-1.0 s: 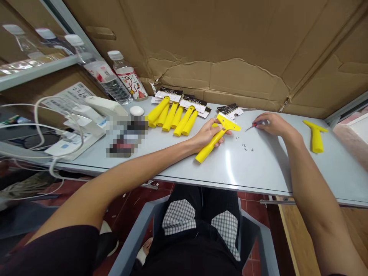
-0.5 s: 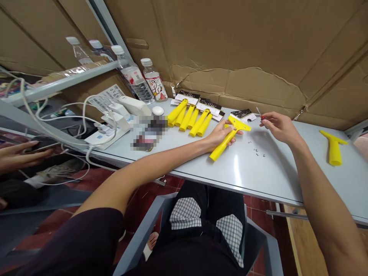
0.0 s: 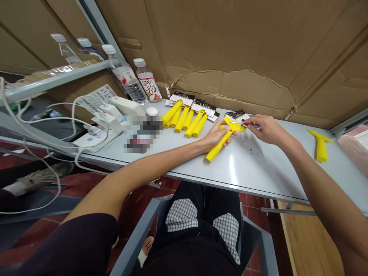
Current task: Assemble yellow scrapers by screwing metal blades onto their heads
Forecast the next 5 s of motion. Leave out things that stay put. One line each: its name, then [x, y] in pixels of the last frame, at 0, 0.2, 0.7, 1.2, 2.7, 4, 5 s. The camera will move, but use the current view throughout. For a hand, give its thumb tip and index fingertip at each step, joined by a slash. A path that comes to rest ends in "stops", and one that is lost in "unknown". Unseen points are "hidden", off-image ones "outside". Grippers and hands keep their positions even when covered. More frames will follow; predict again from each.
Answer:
small screwdriver: [249, 124] [250, 125] [244, 118] [234, 115] [237, 113] stops
right hand: [250, 125]/[243, 125] [249, 124]/[243, 125] [248, 121]/[246, 126] [230, 117]/[235, 117] [238, 115]/[235, 114] [238, 114]/[238, 112] [237, 114]/[239, 112]

